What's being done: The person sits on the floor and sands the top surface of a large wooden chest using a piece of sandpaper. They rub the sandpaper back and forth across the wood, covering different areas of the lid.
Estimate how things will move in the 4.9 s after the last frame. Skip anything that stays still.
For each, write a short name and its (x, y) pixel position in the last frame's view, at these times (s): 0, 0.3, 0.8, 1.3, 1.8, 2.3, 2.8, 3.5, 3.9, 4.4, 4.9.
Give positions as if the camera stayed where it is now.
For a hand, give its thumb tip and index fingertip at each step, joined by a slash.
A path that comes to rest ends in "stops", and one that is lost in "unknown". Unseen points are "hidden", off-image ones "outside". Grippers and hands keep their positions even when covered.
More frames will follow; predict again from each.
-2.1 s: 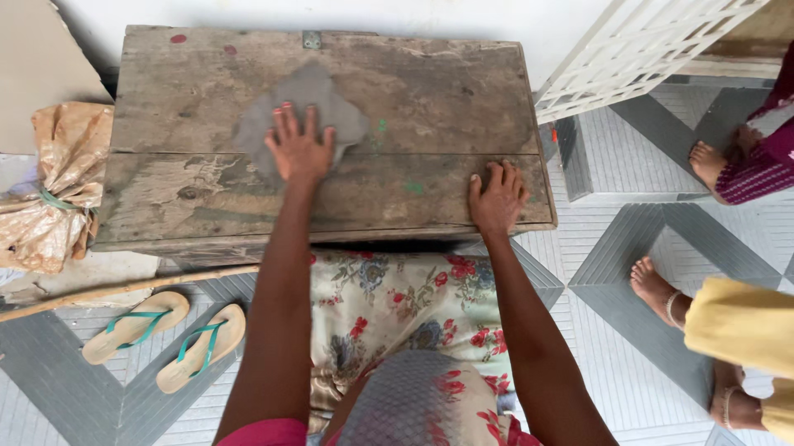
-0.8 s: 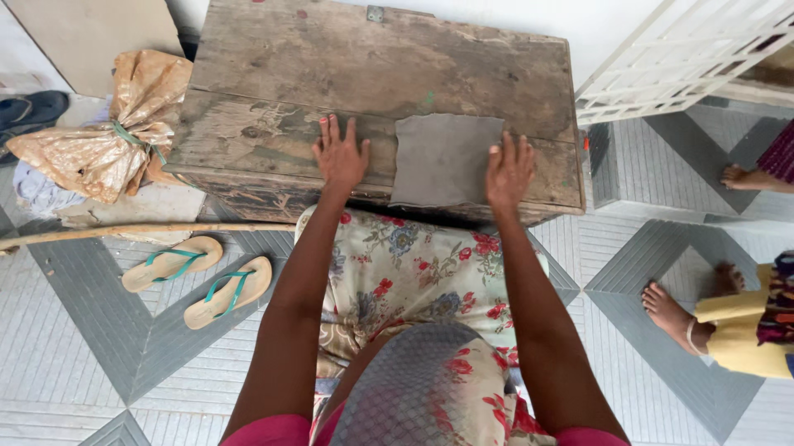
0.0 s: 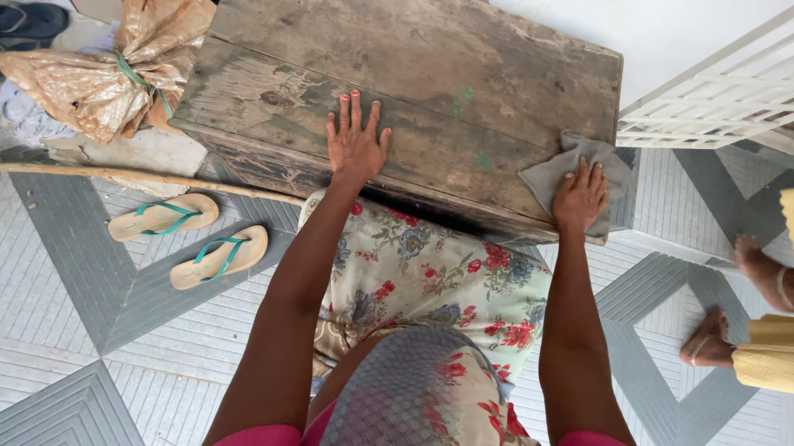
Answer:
gray sandpaper sheet: (574, 183) (537, 171) (463, 157) (516, 115) (520, 90) (585, 148) (526, 189) (471, 197) (461, 194) (292, 71) (416, 80)
left hand: (386, 130)/(374, 100) (393, 119)/(379, 89) (395, 122)/(381, 94) (397, 115)/(381, 84) (403, 114)/(387, 83) (401, 115)/(386, 85) (417, 140)/(406, 111) (414, 201)/(414, 176) (465, 220)/(469, 194) (333, 90)/(313, 63) (444, 100)/(434, 73)
right hand: (567, 173)/(581, 157) (516, 165)/(540, 149) (420, 152)/(437, 128) (479, 105)/(492, 88) (490, 68)/(506, 56) (561, 122)/(579, 112) (489, 174)/(508, 154) (477, 171)/(469, 152) (493, 153)/(484, 138) (447, 168)/(456, 142) (450, 163)/(460, 143)

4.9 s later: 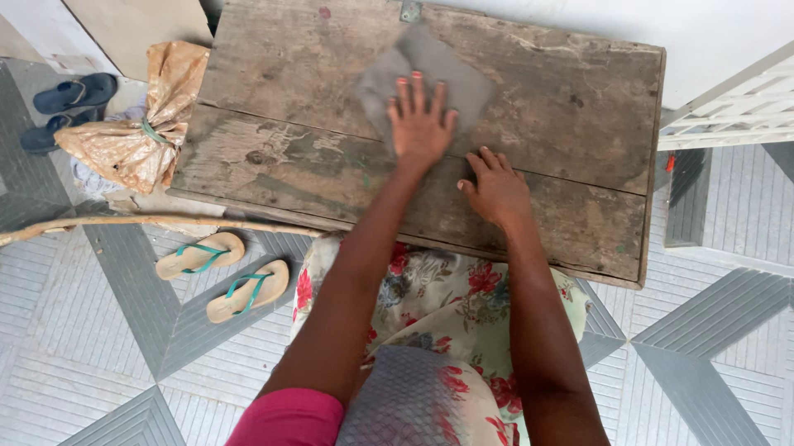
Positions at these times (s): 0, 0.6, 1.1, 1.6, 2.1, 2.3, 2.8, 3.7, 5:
gray sandpaper sheet: (419, 93) (295, 67) (352, 141) (363, 135) (353, 68) (470, 91) (299, 97) (404, 129) (261, 96)
left hand: (450, 113)/(437, 83) (330, 81)/(312, 55) (384, 166)/(369, 135) (388, 160)/(379, 129) (389, 80)/(369, 55) (489, 116)/(482, 87) (334, 114)/(315, 87) (425, 158)/(419, 126) (297, 114)/(277, 88)
right hand: (462, 185)/(475, 158) (467, 191)/(485, 152) (465, 186)/(476, 153) (465, 192)/(473, 162) (463, 194)/(472, 165) (465, 195)/(471, 168) (440, 200)/(471, 159) (460, 201)/(471, 168) (449, 198)/(468, 162)

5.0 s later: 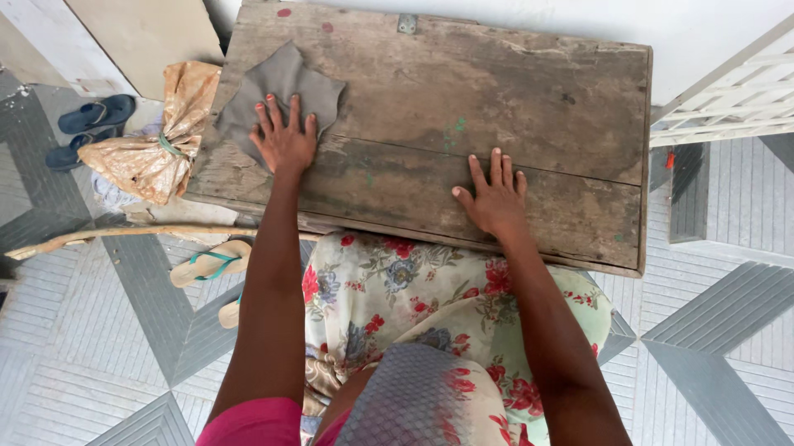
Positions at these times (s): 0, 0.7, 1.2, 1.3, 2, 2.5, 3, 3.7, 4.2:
gray sandpaper sheet: (280, 103) (436, 164) (330, 79) (391, 79) (301, 93) (465, 66) (497, 91) (292, 143) (454, 167)
left hand: (312, 118)/(294, 96) (455, 193)/(453, 160) (366, 90)/(344, 69) (422, 98)/(404, 73) (337, 104)/(318, 83) (492, 89)/(480, 62) (512, 121)/(513, 92) (330, 156)/(309, 131) (473, 201)/(471, 167)
right hand: (455, 191)/(473, 157) (475, 189)/(489, 159) (472, 200)/(489, 165) (472, 201)/(489, 166) (481, 210)/(496, 176) (484, 214)/(495, 176) (485, 218)/(496, 177) (484, 214)/(497, 174) (488, 209)/(500, 174)

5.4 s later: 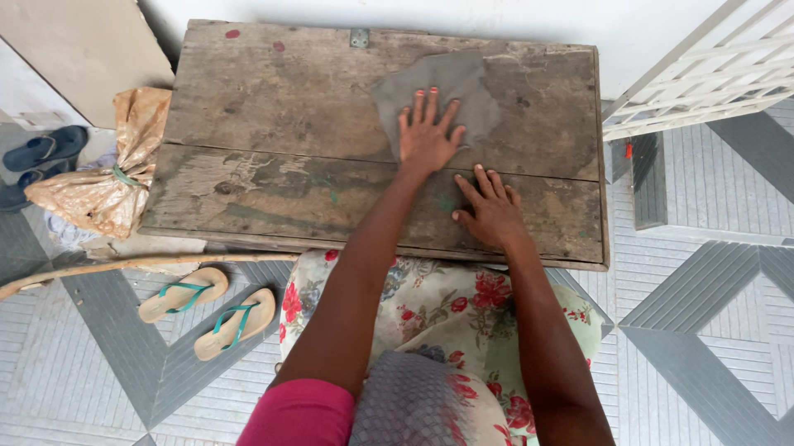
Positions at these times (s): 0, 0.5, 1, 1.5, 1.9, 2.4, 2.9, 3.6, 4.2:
gray sandpaper sheet: (435, 105) (240, 160) (402, 201) (412, 193) (377, 206) (582, 149) (343, 189) (591, 134) (323, 194)
left hand: (459, 128)/(452, 99) (279, 165)/(256, 144) (428, 229)/(425, 197) (413, 185)/(407, 150) (366, 146)/(351, 125) (372, 142)/(362, 125) (366, 139)/(357, 124) (365, 138)/(360, 124) (362, 127)/(353, 110)
right hand: (455, 214)/(460, 178) (455, 209)/(464, 173) (463, 216)/(468, 182) (418, 186)/(425, 157) (353, 217)/(348, 195) (565, 122)/(583, 106) (323, 196)/(307, 171) (574, 113)/(595, 96) (301, 203)/(287, 176)

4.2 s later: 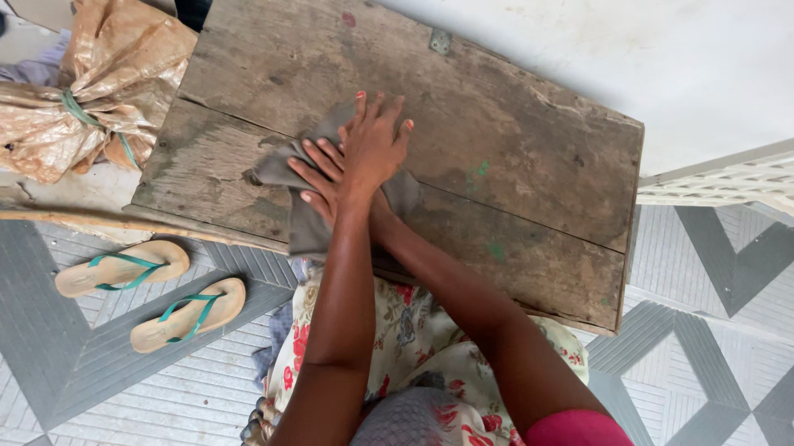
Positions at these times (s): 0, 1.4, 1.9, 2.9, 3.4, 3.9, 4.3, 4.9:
gray sandpaper sheet: (335, 186) (440, 197) (563, 172) (462, 165) (262, 74) (241, 34) (465, 121) (281, 92)
left hand: (408, 124)/(398, 98) (416, 133)/(407, 107) (417, 134)/(408, 105) (485, 176)/(486, 141) (302, 91)/(276, 51) (286, 51)/(250, 12) (487, 150)/(481, 110) (320, 113)/(301, 72)
right hand: (309, 193)/(300, 158) (408, 212)/(400, 180) (545, 149)/(565, 129) (521, 132)/(525, 114) (513, 139)/(534, 120) (514, 141)/(535, 121) (516, 139)/(537, 120) (511, 138)/(530, 120)

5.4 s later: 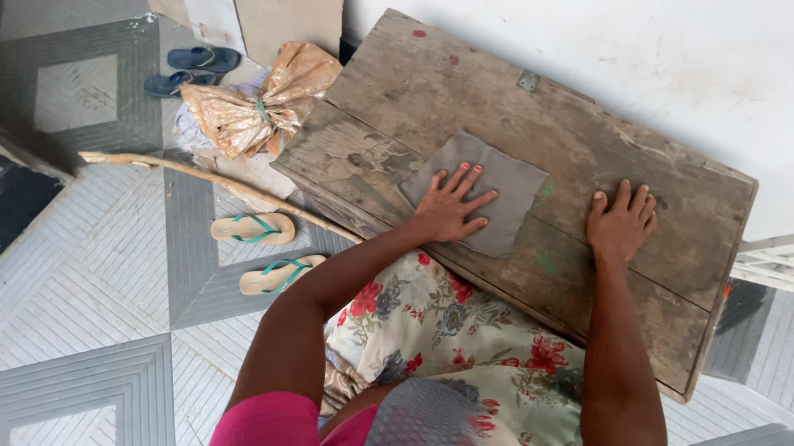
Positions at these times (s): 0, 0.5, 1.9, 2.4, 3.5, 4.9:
gray sandpaper sheet: (475, 192) (491, 99) (532, 230) (505, 222) (522, 233) (612, 230)
left hand: (485, 220)/(492, 190) (511, 121)/(510, 93) (550, 259)/(558, 226) (447, 176)/(439, 147) (453, 155)/(443, 129) (481, 147)/(473, 128)
right hand: (603, 193)/(627, 182) (603, 195)/(628, 183) (604, 211)/(620, 198) (471, 220)/(481, 192) (480, 227)/(506, 197) (577, 211)/(604, 198)

